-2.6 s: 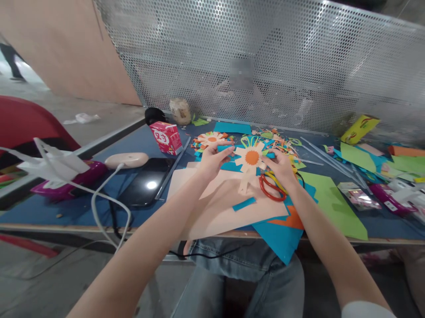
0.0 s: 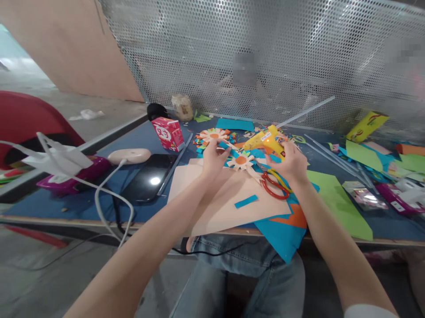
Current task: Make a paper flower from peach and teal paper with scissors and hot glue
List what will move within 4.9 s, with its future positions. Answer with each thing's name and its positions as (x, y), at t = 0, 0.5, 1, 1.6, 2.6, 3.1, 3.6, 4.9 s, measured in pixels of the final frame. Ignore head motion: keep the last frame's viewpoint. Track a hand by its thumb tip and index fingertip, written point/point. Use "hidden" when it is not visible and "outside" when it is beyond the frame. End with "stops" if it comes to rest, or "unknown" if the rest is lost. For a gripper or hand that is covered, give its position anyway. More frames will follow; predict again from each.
long teal paper strip: (226, 144) (226, 144) (226, 144) (226, 144) (223, 146) (222, 143) (221, 145) (216, 137)
yellow hot glue gun: (267, 141) (263, 144) (261, 144) (263, 144) (286, 147) (283, 150) stops
left hand: (230, 149)/(227, 145) (229, 149)/(226, 145) (228, 148)/(225, 145) (228, 147)/(225, 145) (227, 149)/(224, 143) (225, 147)/(222, 143) (226, 146)/(225, 141) (223, 141)/(214, 134)
right hand: (266, 155)/(278, 145) (266, 158)/(273, 146) (265, 157)/(271, 148) (267, 156)/(273, 146) (291, 150)/(290, 154) (278, 152)/(283, 150) (250, 158)/(254, 158) (256, 154)/(261, 148)

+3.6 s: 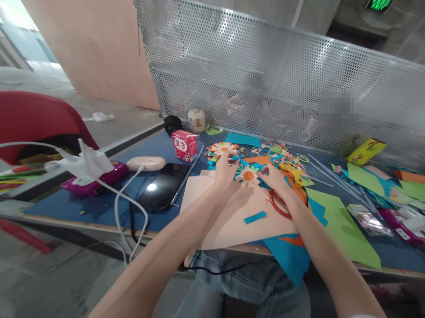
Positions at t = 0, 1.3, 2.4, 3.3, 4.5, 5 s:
peach and teal paper flower with orange center: (248, 176) (261, 176) (266, 171) stops
long teal paper strip: (232, 161) (228, 153) (241, 163) stops
left hand: (237, 162)/(237, 157) (235, 157)/(227, 150) (251, 166)/(244, 159) (254, 166)/(247, 160) (260, 171)/(253, 159) (260, 172)/(252, 159)
right hand: (257, 174)/(261, 175) (267, 172)/(270, 167) (270, 170)/(276, 164) stops

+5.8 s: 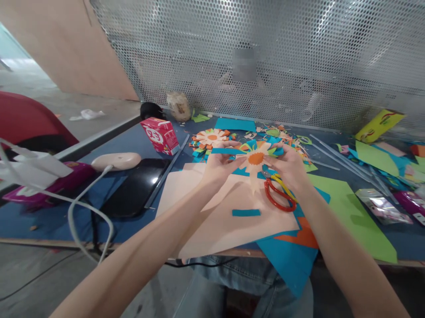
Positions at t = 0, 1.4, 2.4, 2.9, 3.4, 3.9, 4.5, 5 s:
long teal paper strip: (226, 151) (232, 157) (236, 157) (237, 137) (224, 138) (222, 138) (223, 138) (222, 143)
left hand: (248, 160)/(239, 146) (244, 162)/(234, 166) (238, 148)/(243, 155) (244, 154)/(239, 149) (246, 157)/(229, 160) (242, 155)/(229, 157) (242, 155)/(226, 154) (242, 155)/(234, 135)
right hand: (262, 157)/(270, 151) (270, 164)/(265, 166) (273, 157)/(270, 157) (263, 157)/(267, 151) (259, 160)/(265, 156) stops

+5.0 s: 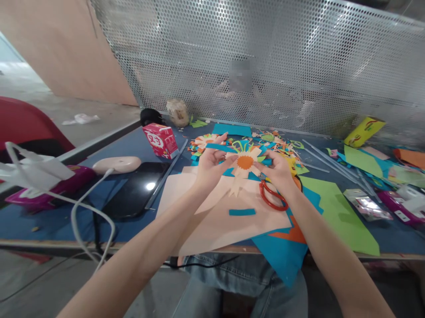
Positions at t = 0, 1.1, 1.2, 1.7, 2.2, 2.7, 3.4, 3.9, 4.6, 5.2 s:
peach and teal paper flower with orange center: (245, 163) (244, 154) (236, 151) (233, 150) (227, 148) (222, 150) stops
long teal paper strip: (220, 148) (247, 178) (242, 176) (242, 172) (240, 167) hidden hidden hidden hidden hidden
yellow hot glue gun: (292, 163) (292, 163) (292, 163) (285, 158) (292, 132) (263, 145) (259, 144) (261, 143) (264, 141) (278, 145)
left hand: (238, 158)/(230, 140) (240, 163)/(229, 164) (234, 157)/(224, 160) (233, 157)/(223, 159) (231, 155)/(221, 160) (226, 154)/(215, 160) (226, 153)/(217, 156) stops
right hand: (252, 163)/(256, 159) (271, 154)/(269, 141) (280, 151)/(278, 146) (288, 169)/(288, 166) (284, 143)/(293, 145) (267, 158)/(272, 144) (266, 156)/(269, 143) (268, 155)/(270, 142) (269, 155)/(273, 140) (280, 156)/(284, 148)

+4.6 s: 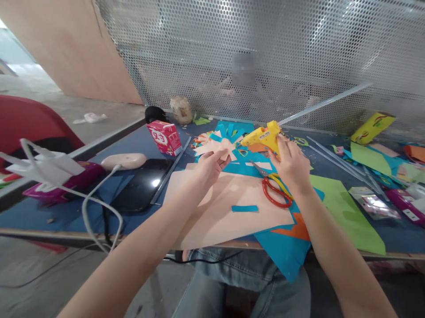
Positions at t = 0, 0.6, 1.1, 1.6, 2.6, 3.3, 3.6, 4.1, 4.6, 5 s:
peach and teal paper flower with orange center: (224, 146) (224, 145) (234, 150) (240, 150) (250, 156) (248, 159) (255, 159) (251, 160) (246, 160) (245, 161)
yellow hot glue gun: (266, 137) (281, 141) (294, 162) stops
left hand: (227, 150)/(220, 153) (227, 149)/(221, 152) (235, 152)/(225, 157) (236, 154)/(230, 154) (242, 165)/(234, 146) (239, 159)/(237, 138) (238, 169)/(241, 162) (236, 167)/(244, 163) (236, 157)/(237, 145) (234, 153)/(234, 143)
right hand: (272, 151)/(276, 136) (283, 152)/(288, 144) (260, 164)/(261, 156) (268, 154)/(271, 138) (260, 157)/(261, 154) (260, 159)/(261, 159) (268, 163)/(266, 162) (267, 163)/(265, 161) (259, 161)/(262, 164) (256, 163)/(257, 163)

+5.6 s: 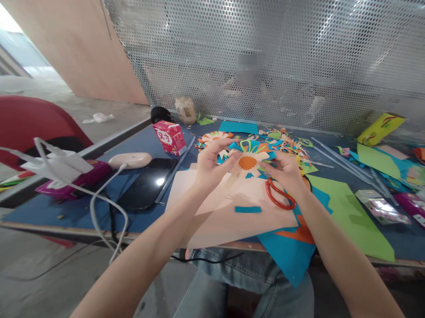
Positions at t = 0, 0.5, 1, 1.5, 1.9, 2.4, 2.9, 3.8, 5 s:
peach and teal paper flower with orange center: (248, 163) (248, 163) (249, 162) (255, 155) (253, 157) (252, 157) (251, 157) (252, 157) (249, 165)
left hand: (238, 154)/(236, 143) (237, 152)/(235, 141) (237, 152)/(235, 144) (239, 148)/(241, 159) (244, 162)/(237, 165) (245, 163)/(240, 164) (245, 161)/(240, 164) (241, 152)/(240, 160) (234, 147)/(231, 151)
right hand: (259, 164)/(258, 160) (259, 163)/(259, 160) (261, 162)/(261, 162) (273, 164)/(266, 164) (271, 165)/(264, 166) (271, 166)/(260, 168) (271, 168)/(256, 171) (271, 167)/(261, 167) (258, 165)/(261, 165)

